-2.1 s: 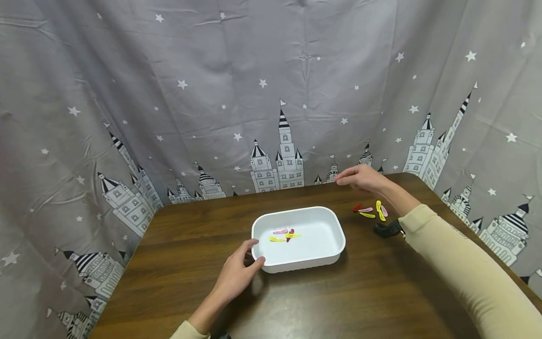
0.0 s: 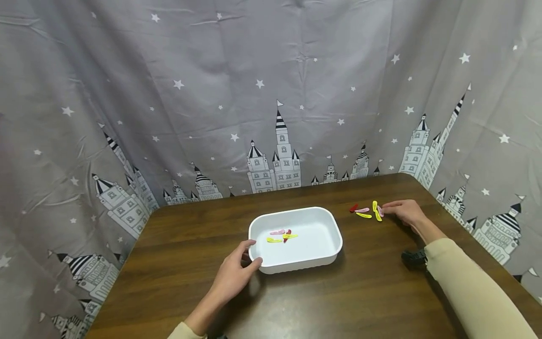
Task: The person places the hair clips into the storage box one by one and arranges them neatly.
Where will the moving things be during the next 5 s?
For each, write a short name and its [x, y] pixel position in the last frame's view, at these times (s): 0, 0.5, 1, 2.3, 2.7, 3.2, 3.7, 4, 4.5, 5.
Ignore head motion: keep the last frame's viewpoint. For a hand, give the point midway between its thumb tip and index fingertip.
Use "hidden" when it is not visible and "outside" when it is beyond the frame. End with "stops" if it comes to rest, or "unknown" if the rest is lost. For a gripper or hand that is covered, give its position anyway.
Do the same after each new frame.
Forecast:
pink hair clip: [380, 211] [380, 211] [380, 210] [380, 212] [379, 212] [378, 211] [380, 210] [379, 208] [369, 198] [356, 188]
right hand: [371, 208] [369, 210] [369, 211] [369, 212] [370, 212] [371, 212] [372, 211] [370, 208] [362, 198] [349, 188]

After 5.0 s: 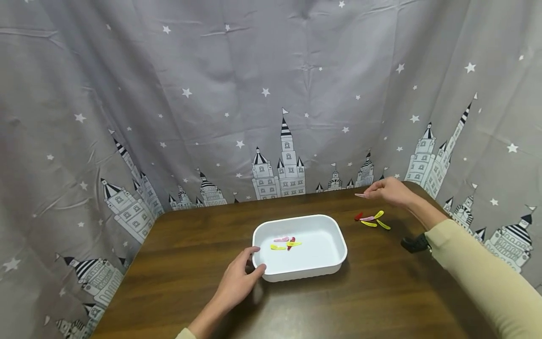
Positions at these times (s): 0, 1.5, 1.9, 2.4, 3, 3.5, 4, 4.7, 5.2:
pink hair clip: [361, 195] [301, 204] [289, 215] [280, 226] [278, 236] [278, 242] [282, 249] stops
right hand: [354, 195] [294, 202] [283, 213] [274, 223] [270, 232] [271, 237] [271, 234] [290, 214] [309, 205]

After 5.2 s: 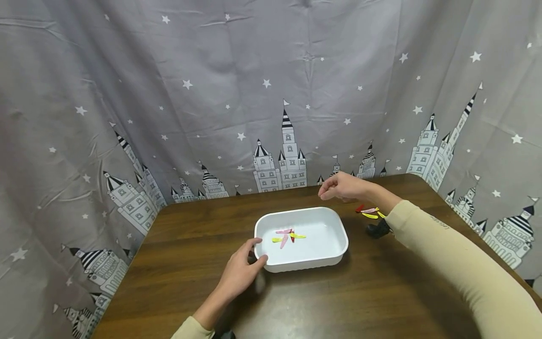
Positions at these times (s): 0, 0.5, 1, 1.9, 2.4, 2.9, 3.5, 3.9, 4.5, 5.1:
right hand: [310, 198] [333, 189] [349, 188] [369, 206] [375, 215] [375, 218] stops

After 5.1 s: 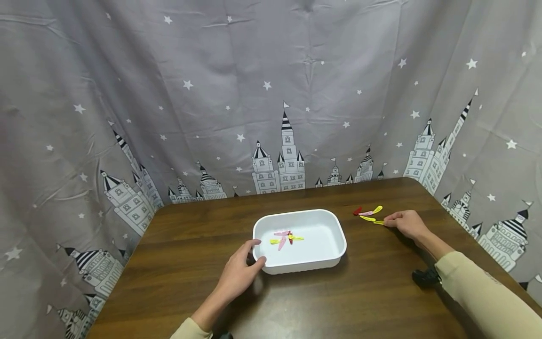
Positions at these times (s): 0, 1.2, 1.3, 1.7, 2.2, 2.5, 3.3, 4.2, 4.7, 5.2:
yellow hair clip: [379, 223] [373, 209] [371, 206] [356, 195] [336, 190] [325, 193] [300, 207] [290, 234] [296, 242] [296, 242]
right hand: [372, 223] [368, 209] [365, 204] [350, 192] [330, 187] [319, 190] [292, 203] [282, 227] [283, 223] [297, 210]

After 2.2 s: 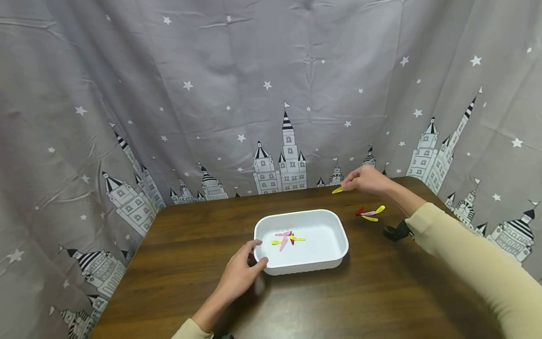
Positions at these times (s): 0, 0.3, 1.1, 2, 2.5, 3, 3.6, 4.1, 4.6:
yellow hair clip: [338, 190] [327, 193] [301, 208] [291, 235] [297, 242] stops
right hand: [332, 187] [321, 190] [293, 204] [283, 228] [284, 224] [298, 210] [323, 197] [341, 198] [356, 202]

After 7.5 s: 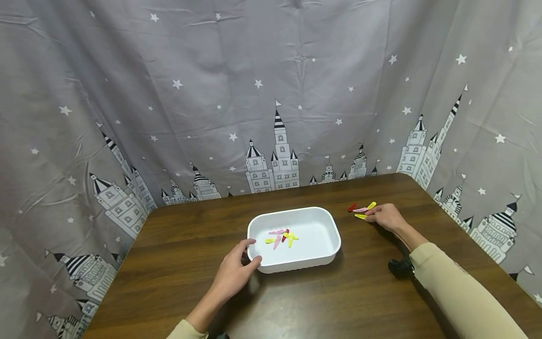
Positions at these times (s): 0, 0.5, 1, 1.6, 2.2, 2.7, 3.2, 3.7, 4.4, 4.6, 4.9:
yellow hair clip: [361, 217] [361, 218] [361, 217] [360, 212] [352, 201] [342, 195] [329, 191] [313, 194] [293, 206] [290, 214] [286, 221]
right hand: [354, 218] [354, 218] [355, 217] [354, 212] [346, 202] [336, 193] [323, 189] [307, 191] [286, 203] [283, 209] [279, 216]

